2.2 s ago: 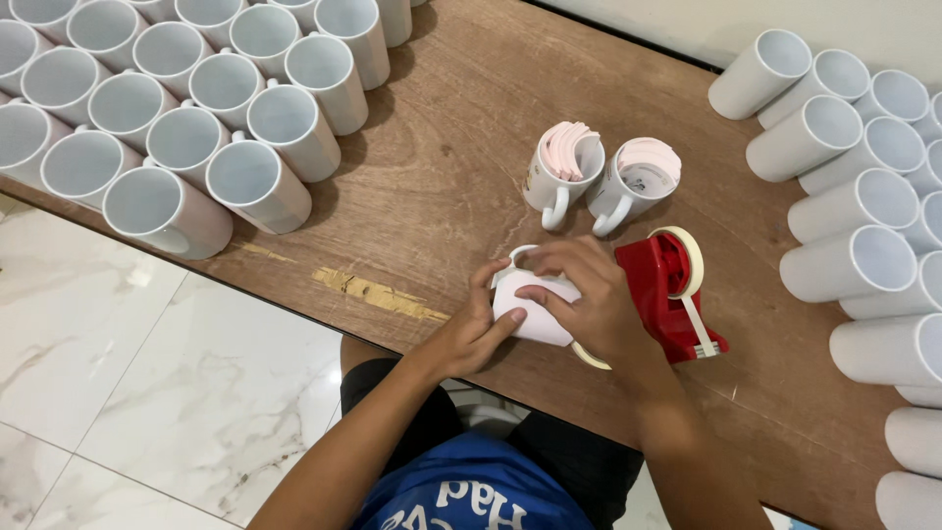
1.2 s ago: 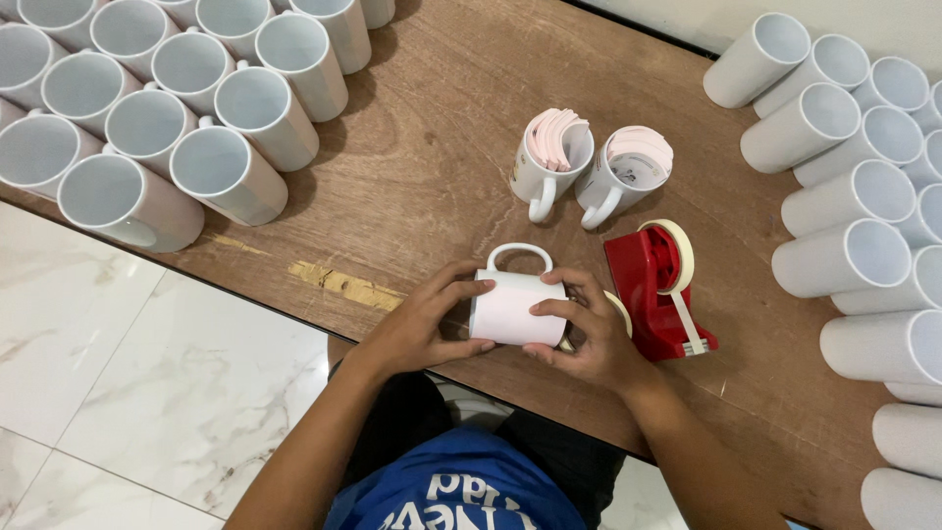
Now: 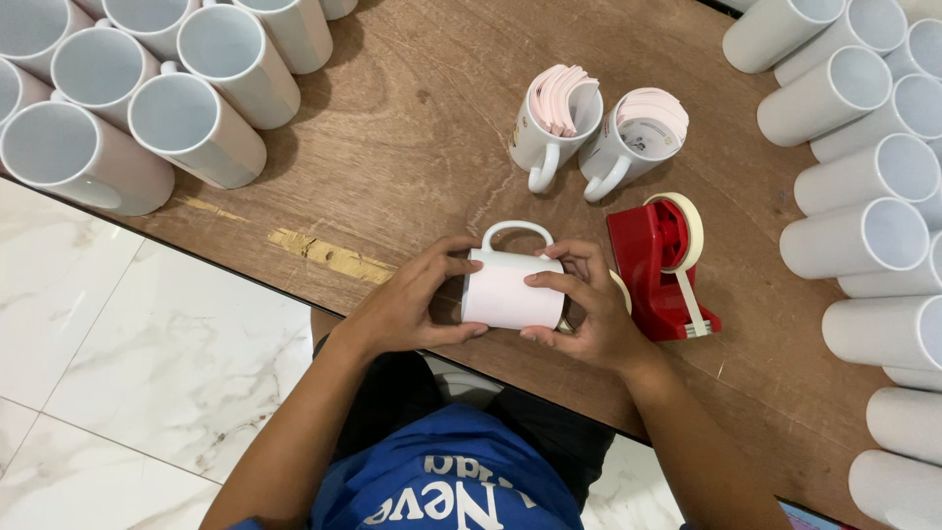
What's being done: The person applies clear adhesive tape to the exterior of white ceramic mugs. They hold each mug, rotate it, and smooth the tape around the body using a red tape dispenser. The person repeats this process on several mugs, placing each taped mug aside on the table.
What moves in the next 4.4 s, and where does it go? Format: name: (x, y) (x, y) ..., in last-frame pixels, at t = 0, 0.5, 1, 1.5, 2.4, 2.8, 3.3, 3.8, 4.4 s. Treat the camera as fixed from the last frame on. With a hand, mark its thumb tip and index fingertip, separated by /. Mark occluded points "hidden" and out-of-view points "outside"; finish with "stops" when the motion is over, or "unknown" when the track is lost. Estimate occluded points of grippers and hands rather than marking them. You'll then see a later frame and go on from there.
white ceramic mug: (514, 289) (516, 288) (522, 286) (531, 262) stops
pale pink transfer paper: (514, 296) (516, 295) (522, 294) (530, 271) stops
left hand: (482, 327)/(479, 268) (484, 329)/(481, 266) (492, 327)/(491, 261) (503, 300)/(502, 238) stops
right hand: (522, 333)/(530, 282) (526, 335)/(530, 283) (530, 331)/(539, 280) (536, 305)/(545, 256) (735, 314)/(739, 299) (707, 309)/(693, 312) (723, 324)/(710, 316) (713, 341)/(729, 318) (711, 345)/(723, 326)

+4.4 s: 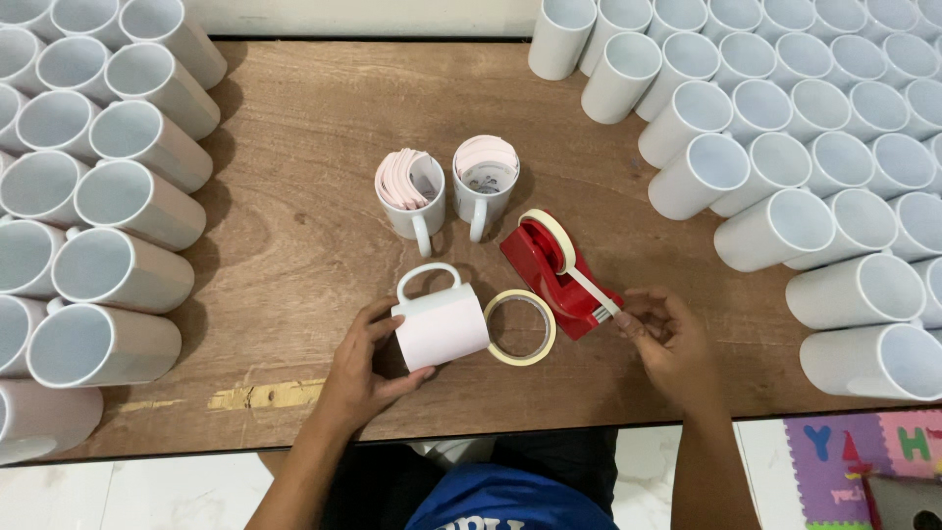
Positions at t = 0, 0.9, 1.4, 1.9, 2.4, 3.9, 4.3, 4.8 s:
pale pink transfer paper: (443, 333) (439, 327) (440, 327) (439, 325) (441, 320) (440, 327) (434, 330) (422, 332)
small piece of tape: hidden hidden hidden hidden hidden (654, 308) (447, 287) (428, 303)
right hand: (619, 317)/(623, 295) (619, 320)/(621, 299) (619, 319)/(621, 297) (620, 318)/(621, 293) (621, 319)/(623, 292) (655, 306)/(661, 295) (464, 297)/(460, 292) (417, 311)/(420, 300)

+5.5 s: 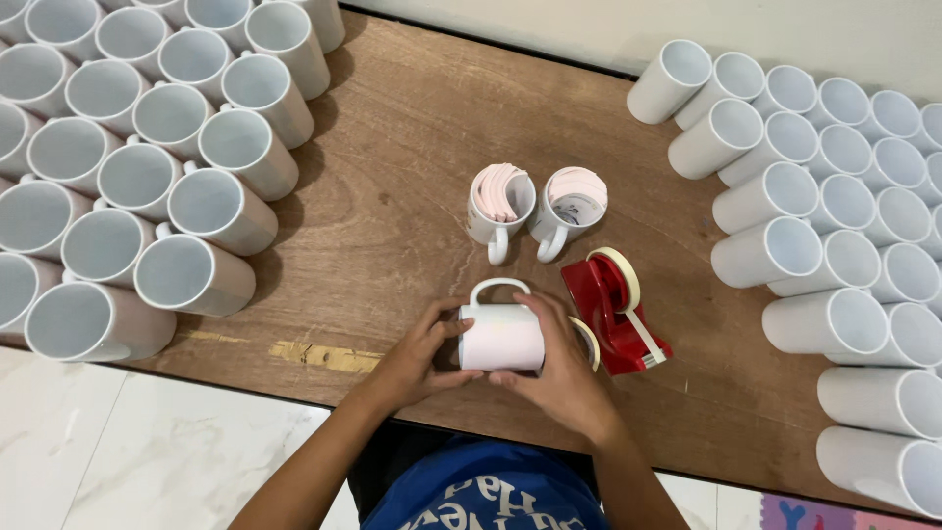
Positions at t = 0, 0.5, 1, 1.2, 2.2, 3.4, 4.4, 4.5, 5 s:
white ceramic mug: (500, 336) (505, 336) (507, 336) (507, 336) (504, 329) (502, 329) (496, 335) (500, 352) (488, 359)
small piece of tape: hidden hidden hidden hidden (533, 378) (498, 368) hidden hidden hidden
left hand: (476, 375)/(475, 325) (481, 374)/(476, 322) (482, 373)/(478, 321) (482, 373)/(478, 321) (480, 371)/(473, 315) (478, 366)/(470, 311) (468, 366)/(439, 297) (478, 396)/(439, 308) (476, 353)/(447, 295)
right hand: (490, 380)/(515, 295) (653, 342)/(654, 339) (671, 350)/(666, 347) (671, 362)/(676, 343) (532, 387)/(559, 388) (498, 371)/(544, 357) (500, 373)/(529, 355) (511, 386)/(531, 395) (593, 236)/(603, 209)

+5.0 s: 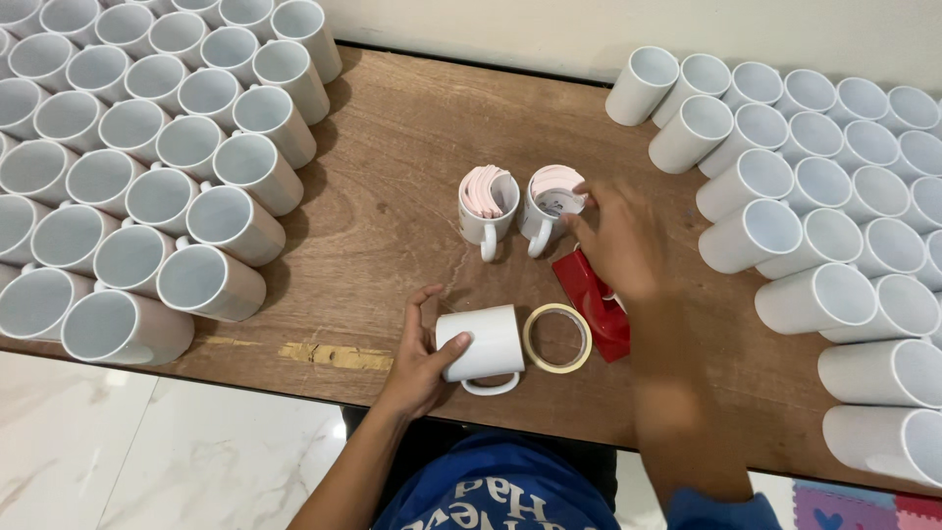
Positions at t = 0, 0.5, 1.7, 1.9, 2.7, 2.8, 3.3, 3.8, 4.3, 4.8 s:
pale pink transfer paper: hidden (557, 182) (471, 330) stops
left hand: (468, 336)/(440, 286) (472, 352)/(432, 297) (465, 355)/(440, 313) (468, 362)/(444, 316) (472, 371)/(448, 320) stops
right hand: (569, 219)/(576, 194) (570, 194)/(573, 173) (464, 383)/(463, 349) (484, 348)/(480, 321) (482, 353)/(476, 319) (482, 353)/(476, 319) (482, 355)/(478, 318) (483, 355)/(480, 319) (627, 315)/(635, 309) (644, 340)/(645, 328)

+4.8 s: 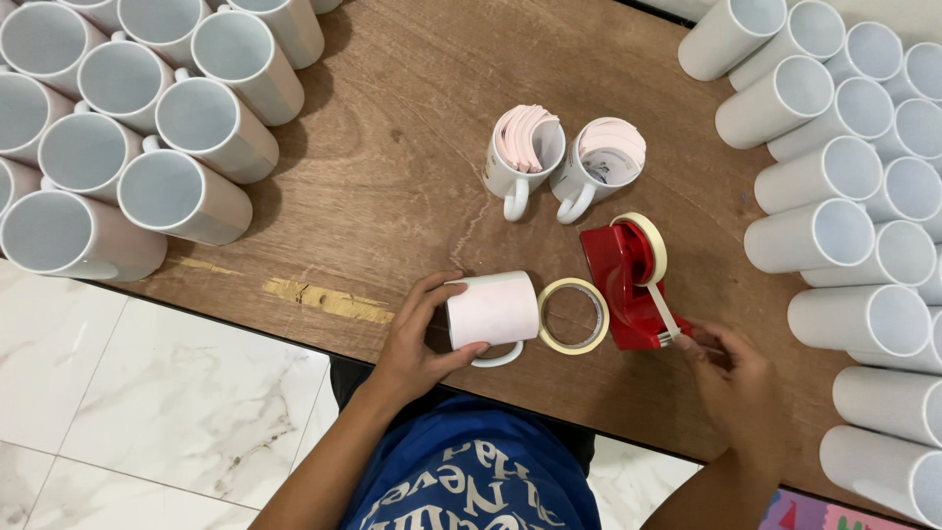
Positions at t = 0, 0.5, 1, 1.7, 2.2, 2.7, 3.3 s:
small piece of tape: hidden hidden hidden hidden (621, 328) (497, 275) (482, 279)
right hand: (679, 340)/(681, 325) (673, 326)/(670, 326) (693, 330)/(688, 327) (675, 348)/(694, 351) (637, 327)/(638, 321) (497, 280)/(495, 274) (481, 282)/(490, 256)

